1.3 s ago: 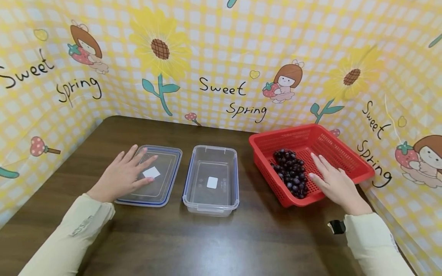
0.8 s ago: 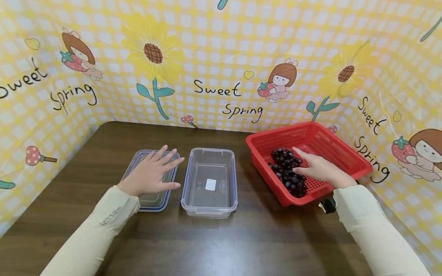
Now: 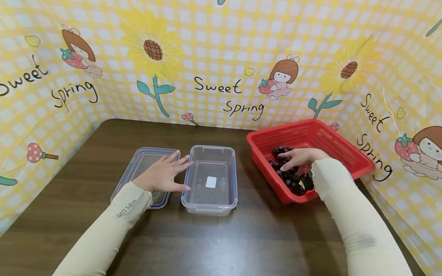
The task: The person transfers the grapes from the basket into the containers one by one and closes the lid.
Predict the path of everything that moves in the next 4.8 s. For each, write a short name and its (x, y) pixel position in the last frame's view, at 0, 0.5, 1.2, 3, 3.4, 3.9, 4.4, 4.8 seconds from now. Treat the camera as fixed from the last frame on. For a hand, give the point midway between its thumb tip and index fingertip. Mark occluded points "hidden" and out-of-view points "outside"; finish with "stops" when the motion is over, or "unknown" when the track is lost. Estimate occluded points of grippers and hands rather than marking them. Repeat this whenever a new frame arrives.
bunch of dark purple grapes: (290, 177) (288, 177) (283, 175) (284, 154) (276, 149) (235, 151) (209, 162) (207, 165)
right hand: (271, 162) (267, 170) (264, 169) (270, 143) (260, 138) (222, 142) (202, 152) (199, 157)

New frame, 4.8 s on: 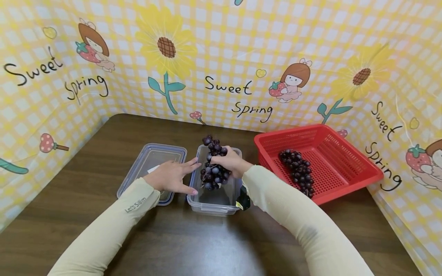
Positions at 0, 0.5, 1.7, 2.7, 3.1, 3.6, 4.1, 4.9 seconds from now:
bunch of dark purple grapes: (215, 164) (211, 176) (209, 182) stops
right hand: (207, 156) (204, 166) (205, 164) (241, 163) (276, 163) (303, 158) (297, 152) (285, 163)

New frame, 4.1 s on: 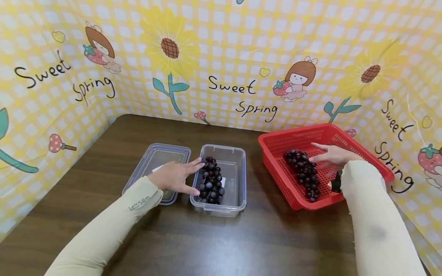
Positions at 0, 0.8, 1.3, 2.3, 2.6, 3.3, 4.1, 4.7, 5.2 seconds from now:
bunch of dark purple grapes: (304, 172) (300, 166) (298, 166) (297, 164) (299, 161) (298, 151) (271, 140) (236, 145) (228, 156)
right hand: (302, 152) (290, 163) unknown

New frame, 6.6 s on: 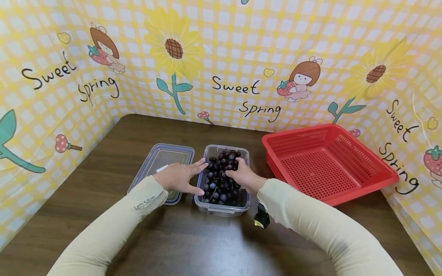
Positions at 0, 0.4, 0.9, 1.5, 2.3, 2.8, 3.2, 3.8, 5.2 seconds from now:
clear plastic lid with blue trim: (163, 171) (163, 171) (163, 171) (163, 171) (163, 172) (157, 168) (167, 159) (212, 166) (231, 153)
left hand: (200, 178) (200, 178) (194, 173) (135, 166) (127, 188) (119, 186) (127, 178) (173, 182) (197, 161)
right hand: (224, 164) (230, 167) (220, 166) (179, 168) (167, 206) (167, 197) (180, 191) (229, 175) (253, 159)

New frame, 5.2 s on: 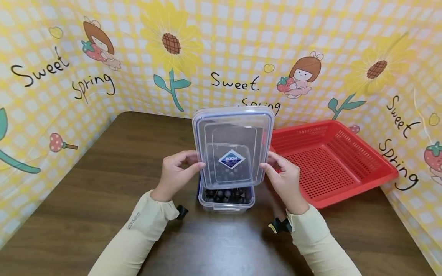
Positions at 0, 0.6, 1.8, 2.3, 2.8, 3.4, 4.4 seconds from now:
clear plastic lid with blue trim: (232, 152) (227, 159) (227, 169) stops
left hand: (197, 160) (196, 154) (202, 167) (202, 171) (200, 168) stops
right hand: (253, 158) (244, 163) (240, 172) (240, 174) (242, 173) stops

